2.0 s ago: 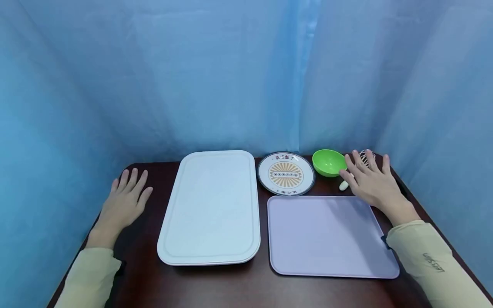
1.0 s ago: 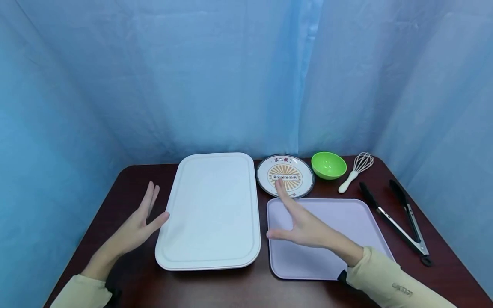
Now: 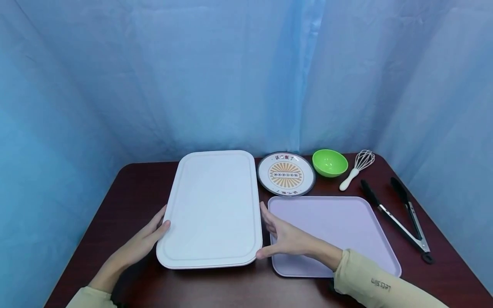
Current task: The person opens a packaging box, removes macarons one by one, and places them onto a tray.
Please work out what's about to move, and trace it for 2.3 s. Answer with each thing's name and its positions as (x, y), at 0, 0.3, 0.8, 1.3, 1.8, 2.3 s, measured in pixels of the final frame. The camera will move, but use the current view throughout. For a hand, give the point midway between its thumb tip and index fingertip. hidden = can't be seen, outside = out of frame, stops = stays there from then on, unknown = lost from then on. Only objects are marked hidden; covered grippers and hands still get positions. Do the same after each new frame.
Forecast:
white box lid: (213, 205) (213, 205) (213, 205) (214, 205) (209, 200) (185, 185)
left hand: (176, 210) (177, 212) (179, 213) (179, 214) (171, 210) (136, 198)
right hand: (262, 224) (262, 225) (262, 225) (262, 225) (261, 218) (245, 204)

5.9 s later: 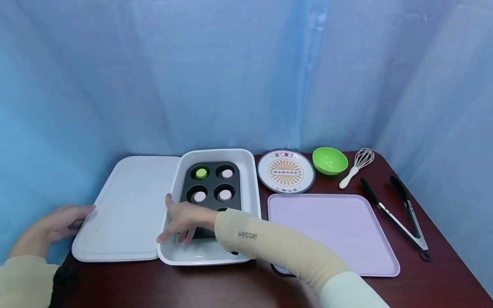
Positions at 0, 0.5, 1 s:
left hand: (101, 208) (105, 205) (115, 193)
right hand: (168, 213) (168, 214) (179, 192)

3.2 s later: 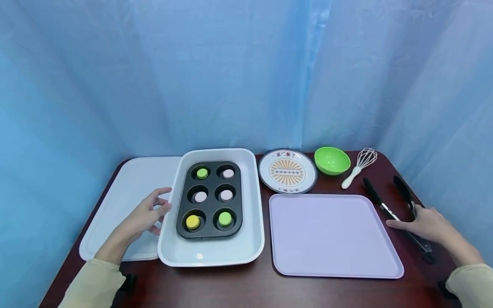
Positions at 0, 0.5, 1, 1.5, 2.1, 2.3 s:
black-tipped metal tongs: (402, 214) (408, 208) (380, 181) (310, 175) (258, 174) (246, 171)
right hand: (404, 213) (413, 203) (388, 184) (320, 179) (271, 175) (257, 172)

